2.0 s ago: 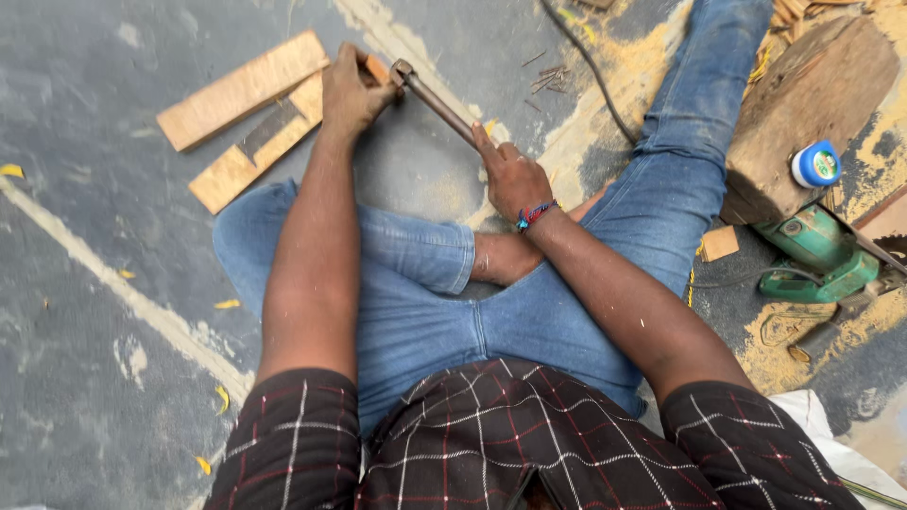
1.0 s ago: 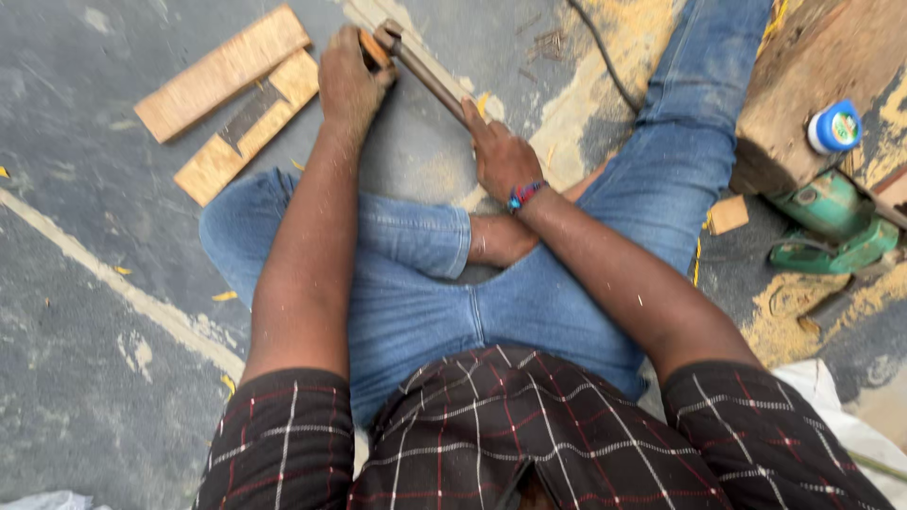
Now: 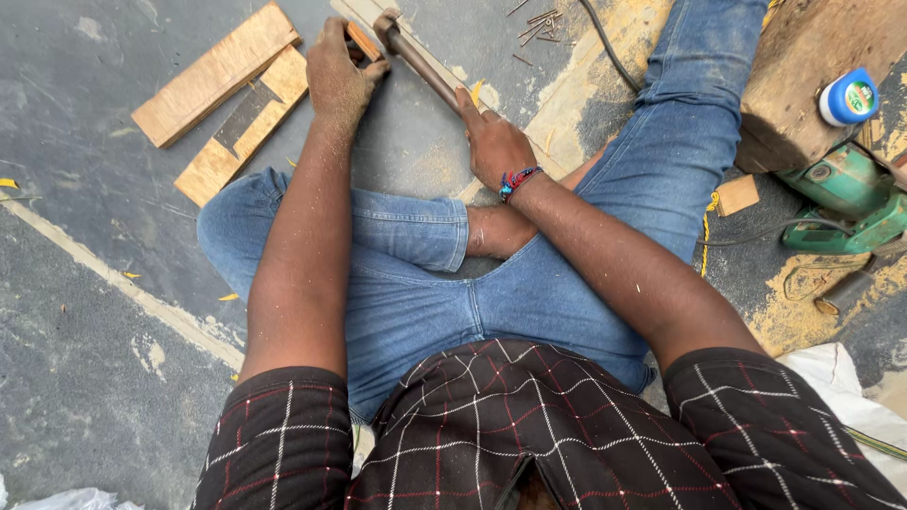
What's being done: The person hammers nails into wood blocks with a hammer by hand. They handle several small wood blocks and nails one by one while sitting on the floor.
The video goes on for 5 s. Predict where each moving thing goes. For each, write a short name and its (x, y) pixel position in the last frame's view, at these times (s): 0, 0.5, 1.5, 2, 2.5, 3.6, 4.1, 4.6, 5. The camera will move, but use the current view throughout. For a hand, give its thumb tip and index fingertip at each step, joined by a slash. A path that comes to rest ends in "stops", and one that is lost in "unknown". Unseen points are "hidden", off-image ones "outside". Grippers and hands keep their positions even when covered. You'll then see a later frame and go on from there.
claw hammer: (432, 76) (446, 74) (462, 74) (463, 70) (423, 72) (422, 62) (414, 69) (421, 58) (423, 60)
small square wood block: (363, 42) (361, 46) (380, 68) stops
left hand: (390, 65)/(351, 32) (383, 58)/(340, 29) (381, 84)/(368, 42) (382, 85)/(367, 44) (385, 89)/(359, 45) (395, 89)/(357, 61) (398, 92)/(358, 61) (398, 87)/(355, 64) (397, 85)/(354, 60)
right hand: (472, 134)/(462, 83) (476, 130)/(468, 82) (486, 114)/(473, 82) (488, 116)/(477, 78) (482, 130)/(458, 80) (467, 125)/(452, 72) (468, 128)/(447, 79) (461, 119)/(450, 66) (465, 116)/(455, 64)

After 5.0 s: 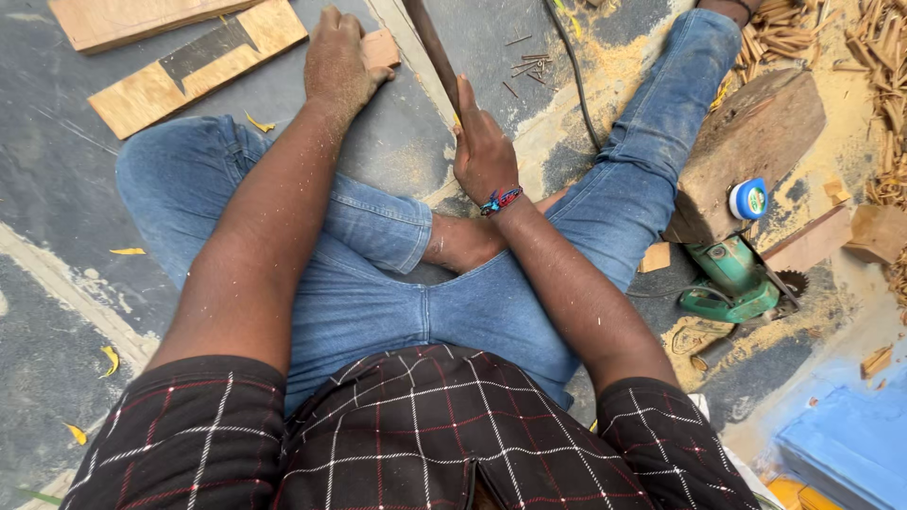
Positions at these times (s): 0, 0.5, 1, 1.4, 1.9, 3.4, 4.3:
claw hammer: (441, 62) (442, 77) (426, 80) (438, 72) (609, 65) (487, 57) (444, 64)
small square wood block: (377, 51) (397, 48) (393, 62) (386, 57) hidden (367, 50) (367, 58)
left hand: (396, 76)/(360, 36) (411, 68)/(378, 24) (413, 76)/(377, 39) (413, 77)/(361, 50) (432, 49)/(430, 42) (370, 30)/(374, 25) (374, 43)/(372, 35)
right hand: (462, 128)/(472, 77) (474, 140)/(463, 85) (462, 141)/(450, 91) (463, 129)/(460, 76) (599, 79)/(633, 46) (489, 118)/(500, 75) (468, 135)/(471, 86)

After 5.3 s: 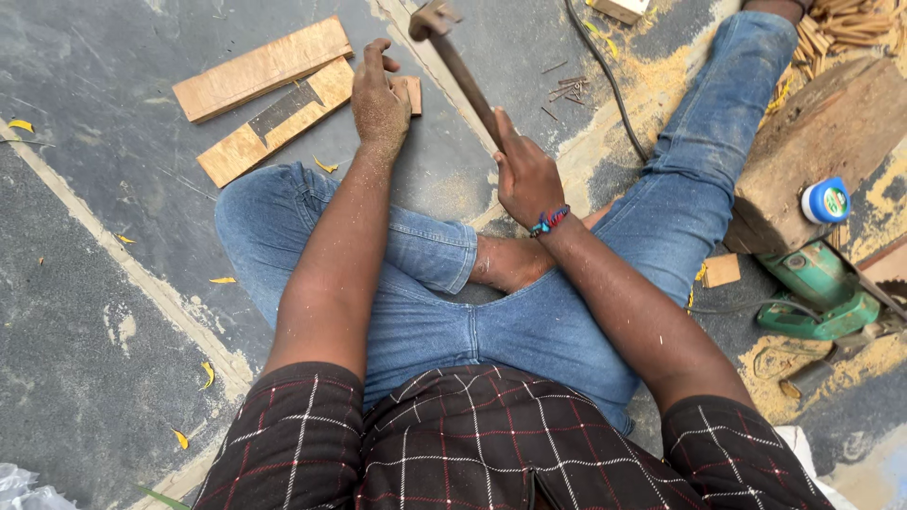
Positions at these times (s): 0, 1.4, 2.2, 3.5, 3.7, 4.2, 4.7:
claw hammer: (471, 88) (471, 113) (466, 119) (645, 118) (654, 98) (599, 74) (502, 104)
small square wood block: (408, 96) (416, 91) (418, 98) (420, 90) (420, 90) (420, 90) (430, 95)
left hand: (395, 83)/(386, 47) (401, 82)/(405, 71) (406, 81)/(401, 78) (586, 103)/(582, 100) (598, 76)/(601, 66) (402, 81)/(406, 82) (423, 91)/(426, 86)
right hand: (500, 157)/(503, 109) (506, 160)/(499, 114) (502, 167)/(487, 120) (647, 109)/(654, 99) (644, 102)/(674, 71) (589, 97)/(605, 62) (521, 148)/(521, 113)

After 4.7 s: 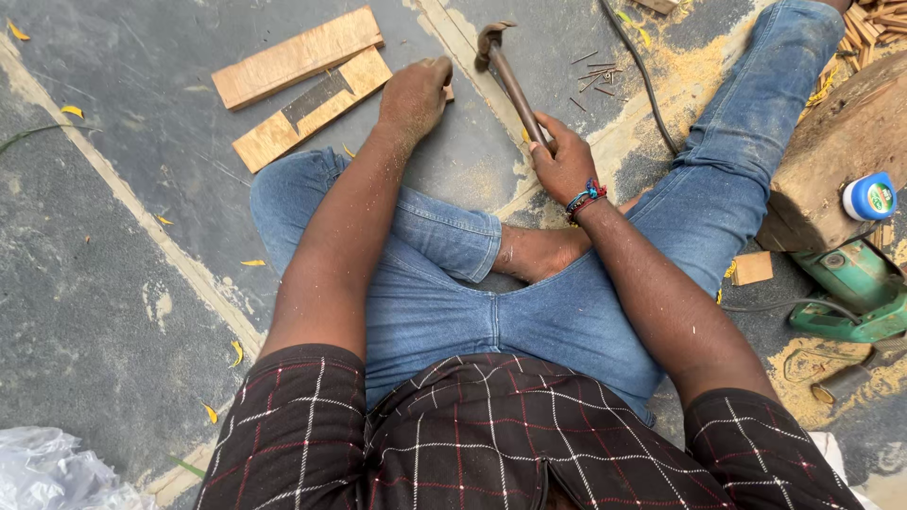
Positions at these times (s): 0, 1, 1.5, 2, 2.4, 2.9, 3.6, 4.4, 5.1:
left hand: (439, 86)/(441, 81) (445, 86)/(446, 82) (447, 86)/(441, 68) (448, 88)/(441, 67) (427, 82)/(425, 53) (425, 81)/(420, 72) (428, 81)/(418, 77) (447, 99)/(436, 70) (449, 82)/(442, 73)
right hand: (535, 144)/(536, 109) (529, 146)/(535, 117) (529, 155)/(534, 131) (531, 154)/(536, 122) (535, 144)/(547, 108) (529, 153)/(536, 118) (528, 147)/(530, 112) (535, 147)/(540, 113) (526, 145)/(534, 105)

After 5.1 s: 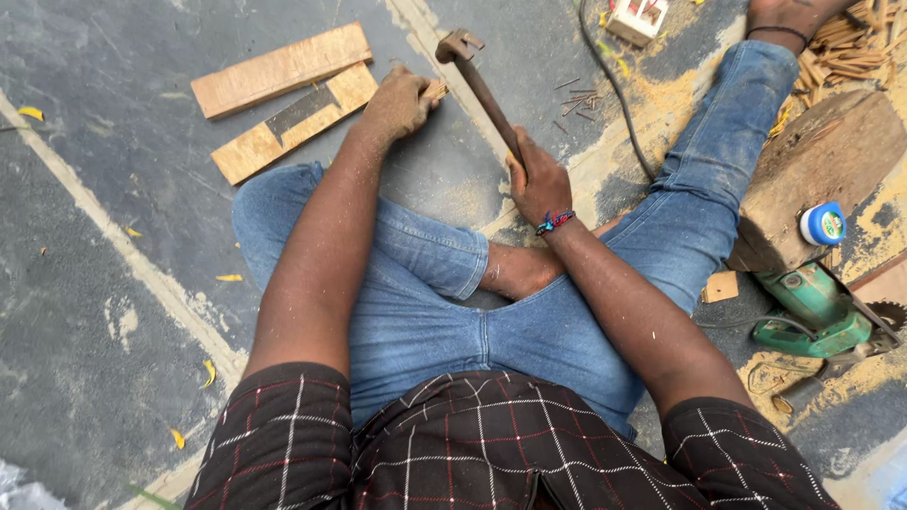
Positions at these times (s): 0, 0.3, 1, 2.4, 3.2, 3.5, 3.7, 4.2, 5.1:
left hand: (435, 97)/(427, 88) (433, 102)/(432, 87) (444, 95)/(435, 91) (445, 106)/(407, 75) (445, 114)/(403, 78) (443, 114)/(402, 79) (444, 112)/(405, 79) (440, 115)/(401, 80) (439, 117)/(400, 89)

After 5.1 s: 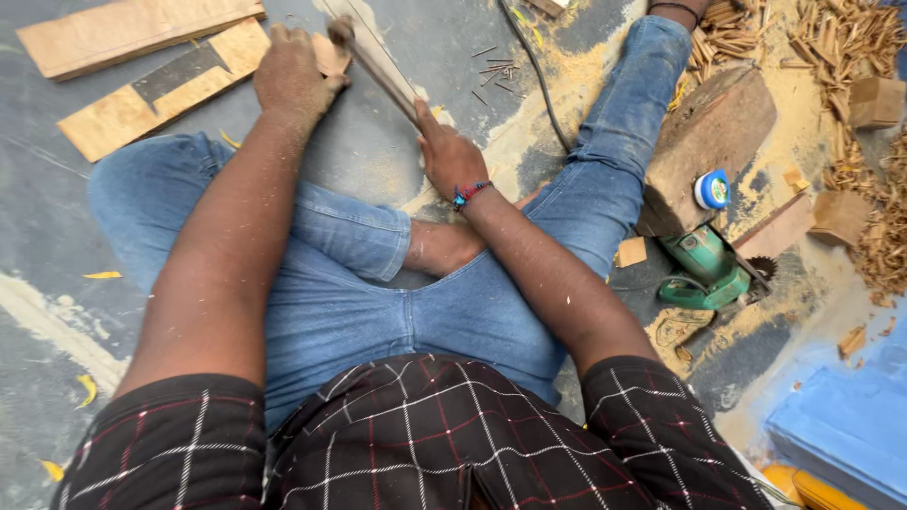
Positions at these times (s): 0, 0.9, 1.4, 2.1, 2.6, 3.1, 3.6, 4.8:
claw hammer: (393, 85) (486, 55) (636, 77) (616, 89) (615, 46) (456, 74) (396, 83) (375, 90)
small square wood block: (329, 55) (349, 123) (351, 113) (355, 97) (355, 97) (334, 87) (324, 74) (326, 70)
left hand: (350, 86)/(302, 51) (332, 97)/(324, 101) (385, 69)/(392, 59) (523, 70)/(521, 69) (341, 78)/(331, 75) (320, 74)/(325, 71) (323, 55)/(322, 47) (331, 57)/(306, 35)
right hand: (422, 138)/(422, 92) (488, 102)/(504, 65) (629, 74)/(634, 63) (641, 58)/(642, 56) (594, 62)/(603, 46) (451, 122)/(463, 89) (411, 138)/(414, 102) (414, 148)/(409, 102)

